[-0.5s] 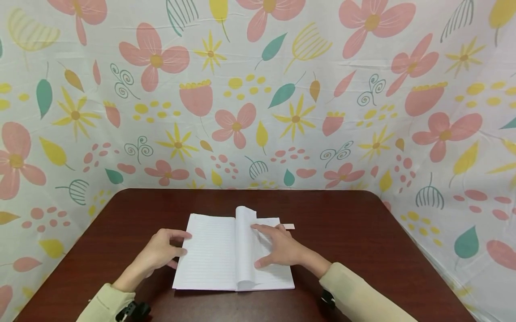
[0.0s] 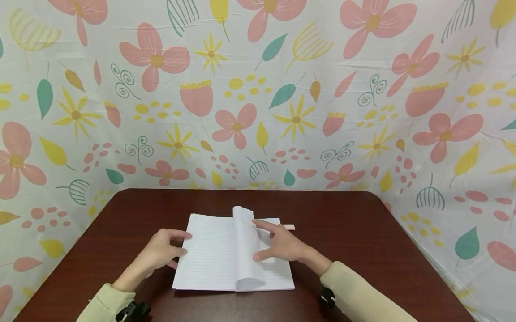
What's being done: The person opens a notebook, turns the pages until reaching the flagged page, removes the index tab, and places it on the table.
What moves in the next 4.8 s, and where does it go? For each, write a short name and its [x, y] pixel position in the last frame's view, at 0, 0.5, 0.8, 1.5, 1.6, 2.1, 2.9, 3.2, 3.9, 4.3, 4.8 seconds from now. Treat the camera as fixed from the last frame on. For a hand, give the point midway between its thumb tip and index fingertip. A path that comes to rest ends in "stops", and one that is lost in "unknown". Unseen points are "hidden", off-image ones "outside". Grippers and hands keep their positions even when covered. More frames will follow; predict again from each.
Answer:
right hand: [261, 239] [260, 232] [257, 231] [253, 225] [253, 225] [247, 226] [237, 228] [232, 227] [221, 238] [219, 242] [225, 245]

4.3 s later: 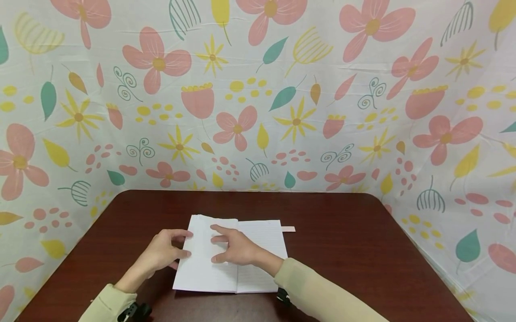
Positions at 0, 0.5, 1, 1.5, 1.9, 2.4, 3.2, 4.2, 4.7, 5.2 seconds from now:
right hand: [219, 243] [226, 246] [255, 249] [283, 255] [292, 256] [291, 258] [287, 259] [271, 254] [266, 251] [259, 246]

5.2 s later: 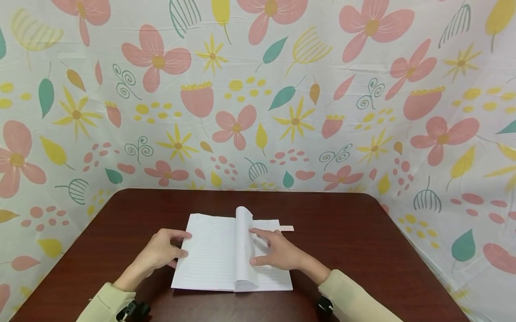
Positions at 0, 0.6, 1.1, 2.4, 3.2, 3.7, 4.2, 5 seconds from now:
right hand: [258, 245] [253, 242] [252, 241] [242, 241] [233, 238] [227, 239] [221, 245] [222, 254]

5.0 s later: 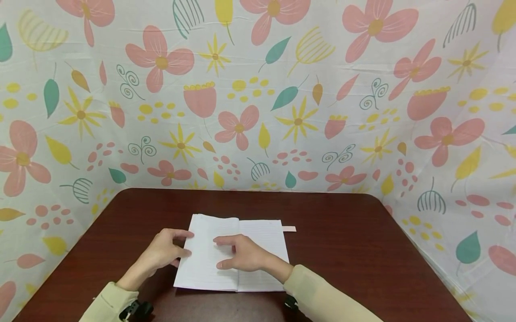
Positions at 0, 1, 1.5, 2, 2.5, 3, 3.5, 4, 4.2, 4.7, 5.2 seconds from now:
right hand: [224, 254] [250, 247] [277, 245] [291, 253] [291, 257] [291, 257] [290, 258] [290, 259] [290, 258] [286, 258] [281, 256]

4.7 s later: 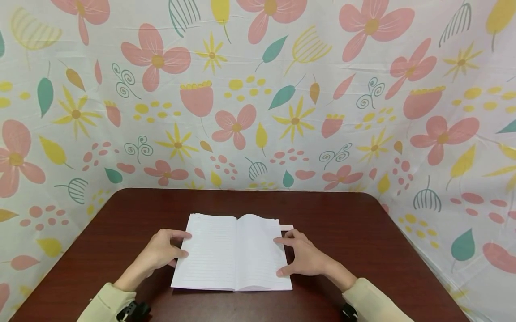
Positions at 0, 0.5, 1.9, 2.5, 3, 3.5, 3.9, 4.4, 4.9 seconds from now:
right hand: [284, 257] [279, 256] [269, 252] [263, 250] [260, 246] [259, 244] [258, 243] stops

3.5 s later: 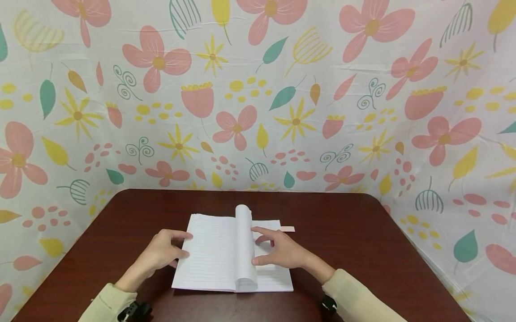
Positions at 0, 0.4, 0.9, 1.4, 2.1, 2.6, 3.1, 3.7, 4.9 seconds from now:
right hand: [260, 245] [259, 243] [258, 243] [255, 243] [251, 242] [247, 242] [243, 242] [237, 240] [234, 243]

